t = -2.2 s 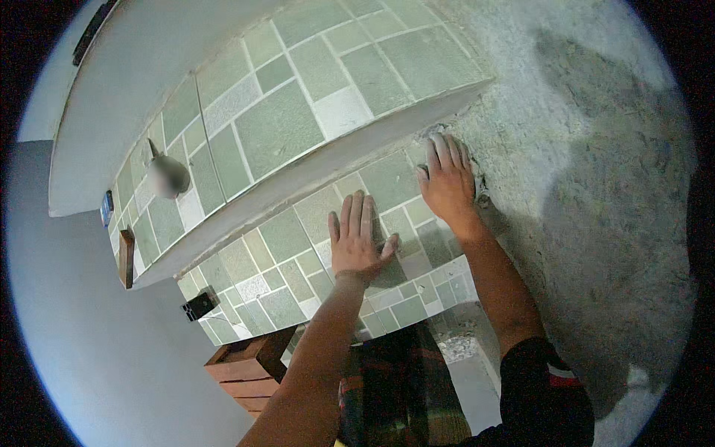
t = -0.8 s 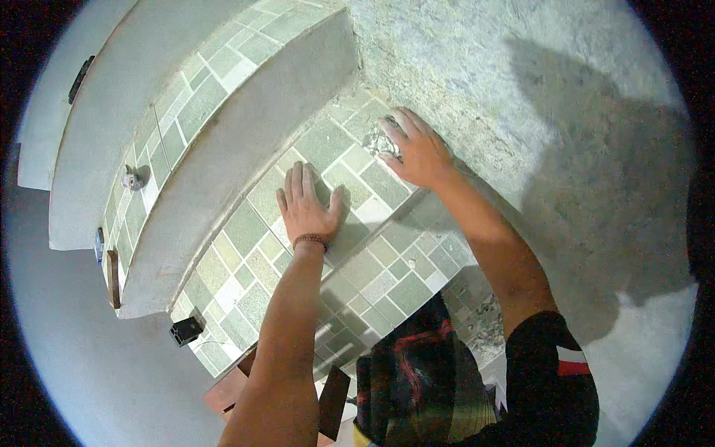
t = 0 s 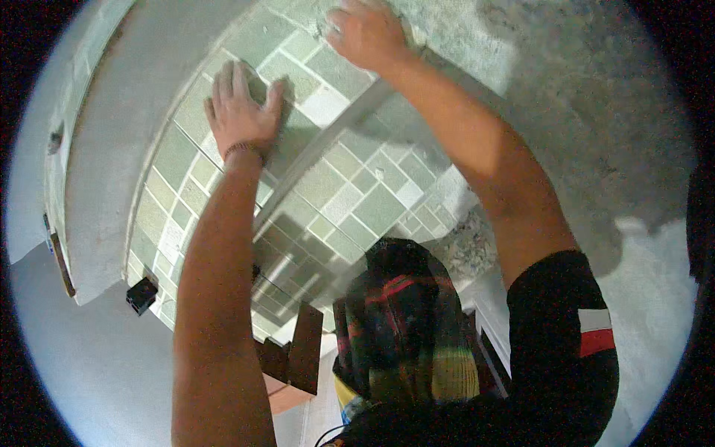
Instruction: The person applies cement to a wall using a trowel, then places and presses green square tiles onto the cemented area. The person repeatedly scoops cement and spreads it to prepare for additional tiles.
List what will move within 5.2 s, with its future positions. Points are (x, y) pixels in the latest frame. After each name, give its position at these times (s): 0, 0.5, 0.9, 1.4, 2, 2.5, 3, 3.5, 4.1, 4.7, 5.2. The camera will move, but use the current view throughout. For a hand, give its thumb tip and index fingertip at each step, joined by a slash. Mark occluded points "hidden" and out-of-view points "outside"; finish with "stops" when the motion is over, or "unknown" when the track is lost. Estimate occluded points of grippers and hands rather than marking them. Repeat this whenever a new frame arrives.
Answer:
dusty paintbrush: (55, 142) (55, 142) (55, 142) (55, 142) (55, 142) (55, 142) (58, 143) (63, 74) outside outside outside
handful of plaster rubble: (335, 22) (410, 110) hidden hidden hidden hidden hidden hidden hidden hidden hidden
left hand: (280, 83)/(238, 63) (257, 79)/(225, 54) (219, 80)/(234, 58) (251, 85)/(227, 64) (265, 98)/(240, 71) (275, 101)/(247, 73) (297, 97)/(257, 68) (300, 97)/(256, 70) (296, 99)/(254, 69) (293, 93)/(251, 66) (293, 93)/(249, 66)
right hand: (335, 28)/(340, 16) (400, 122)/(405, 104) (470, 248)/(473, 235) (476, 219)/(482, 202) (269, 52)/(281, 14) (311, 34)/outside (71, 154)/(54, 129) (101, 89)/(78, 61) outside outside outside

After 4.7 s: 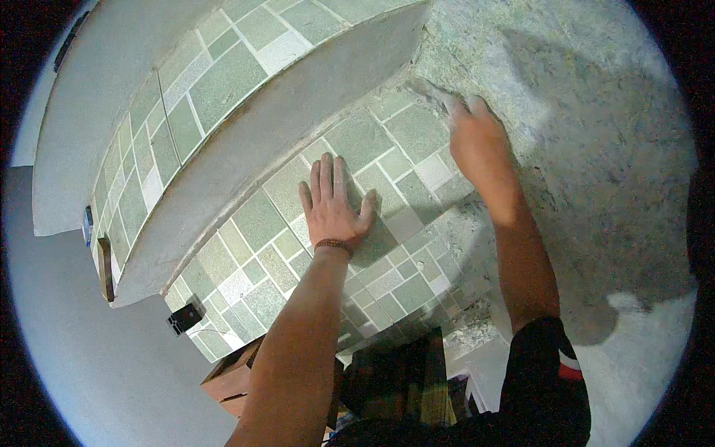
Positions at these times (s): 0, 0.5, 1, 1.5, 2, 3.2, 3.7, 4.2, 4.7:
dusty paintbrush: (439, 98) (412, 104) (465, 125) (499, 187) (512, 221) (507, 217) (448, 218) (434, 280) (428, 245)
right hand: (458, 122)/(453, 104) (433, 127)/(422, 110) (484, 138)/(477, 120) (520, 223)/(519, 199) (520, 248)/(519, 219) (510, 244)/(515, 223) (473, 249)/(465, 229) (456, 291)/(442, 278) (452, 256)/(442, 241)

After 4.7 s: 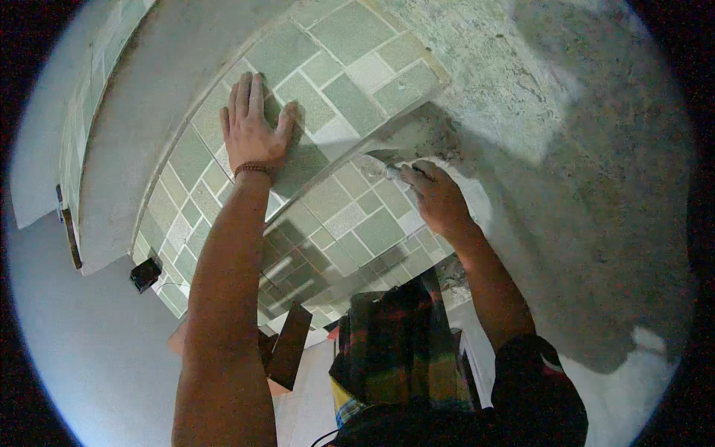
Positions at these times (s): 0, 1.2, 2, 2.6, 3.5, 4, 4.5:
dusty paintbrush: (390, 172) (472, 188) (468, 177) (448, 143) (480, 219) (469, 219) (486, 234)
right hand: (423, 187)/(409, 169) (476, 213)/(480, 193) (477, 211)/(481, 190) (457, 173)/(458, 149) (485, 241)/(484, 215) (481, 243)/(477, 220) (493, 260)/(497, 242)

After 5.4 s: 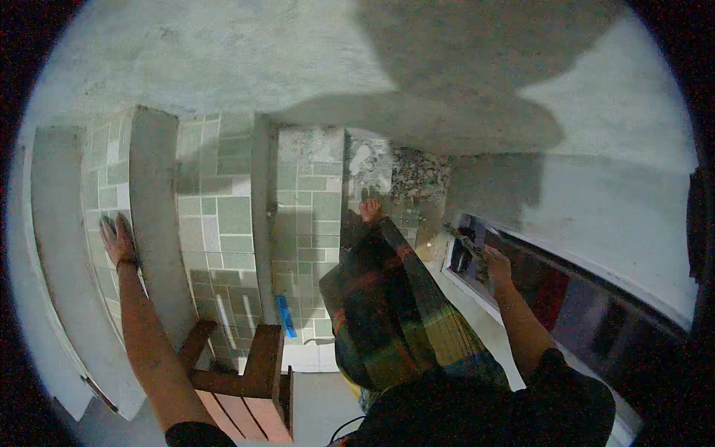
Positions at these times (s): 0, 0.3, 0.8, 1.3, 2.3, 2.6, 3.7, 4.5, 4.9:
dusty paintbrush: (469, 244) (476, 265) (488, 270) hidden hidden hidden (442, 233) (331, 192) (221, 200)
left hand: (120, 229)/(116, 213) (152, 228)/(132, 220) (516, 219)/(532, 182) (662, 274)/(680, 239) (656, 260)/(668, 230) (653, 259)/(665, 231) (420, 224)/(420, 197) (226, 217)/(207, 231) (231, 217)/(211, 231)
right hand: (484, 248)/(480, 246) (486, 272)/(482, 267) (493, 271)/(489, 270) (474, 247)/(470, 247) (459, 236)/(455, 238) (455, 234)/(452, 237) (441, 248)/(436, 242) (349, 207)/(340, 184) (251, 193)/(235, 184)

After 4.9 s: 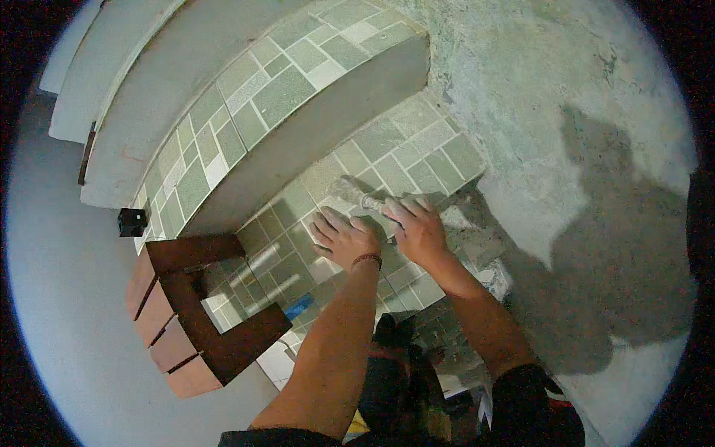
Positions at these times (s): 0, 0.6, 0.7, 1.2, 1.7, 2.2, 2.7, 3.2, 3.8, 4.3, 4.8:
left hand: (353, 220)/(322, 210) (358, 219)/(323, 210) (358, 219)/(323, 210) (359, 220)/(323, 211) (355, 220)/(321, 211) (354, 217)/(320, 208) (353, 214)/(319, 206) (357, 215)/(322, 206) (356, 212)/(320, 205) (352, 208)/(322, 198) (353, 205)/(324, 192)
right hand: (396, 224)/(392, 202) (367, 171)/(369, 138) (375, 164)/(386, 130) (401, 146)/(426, 121) (409, 139)/(437, 119) (422, 157)/(452, 133) (439, 174)/(469, 153) (359, 174)/(357, 142) (392, 206)/(412, 172) (414, 260)/(427, 239) (407, 257)/(417, 237)

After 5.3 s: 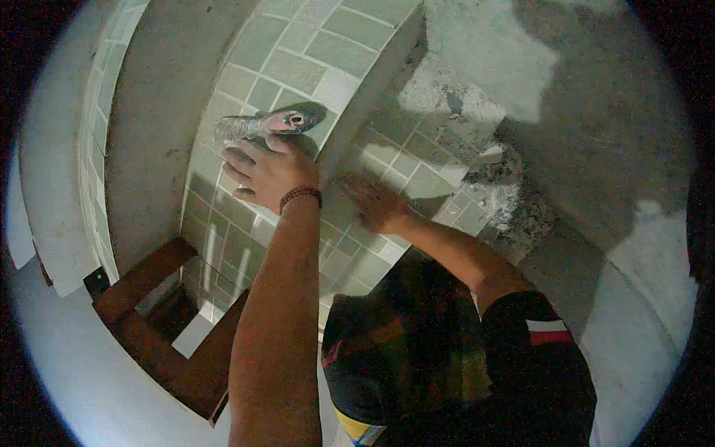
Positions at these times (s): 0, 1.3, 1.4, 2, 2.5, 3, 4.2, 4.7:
right hand: (354, 216)/(344, 187) (377, 171)/(367, 148) (379, 151)/(373, 122) (391, 133)/(393, 106) (408, 103)/(425, 83) (405, 92)/(421, 69) (407, 129)/(425, 97) (447, 143)/(466, 115)

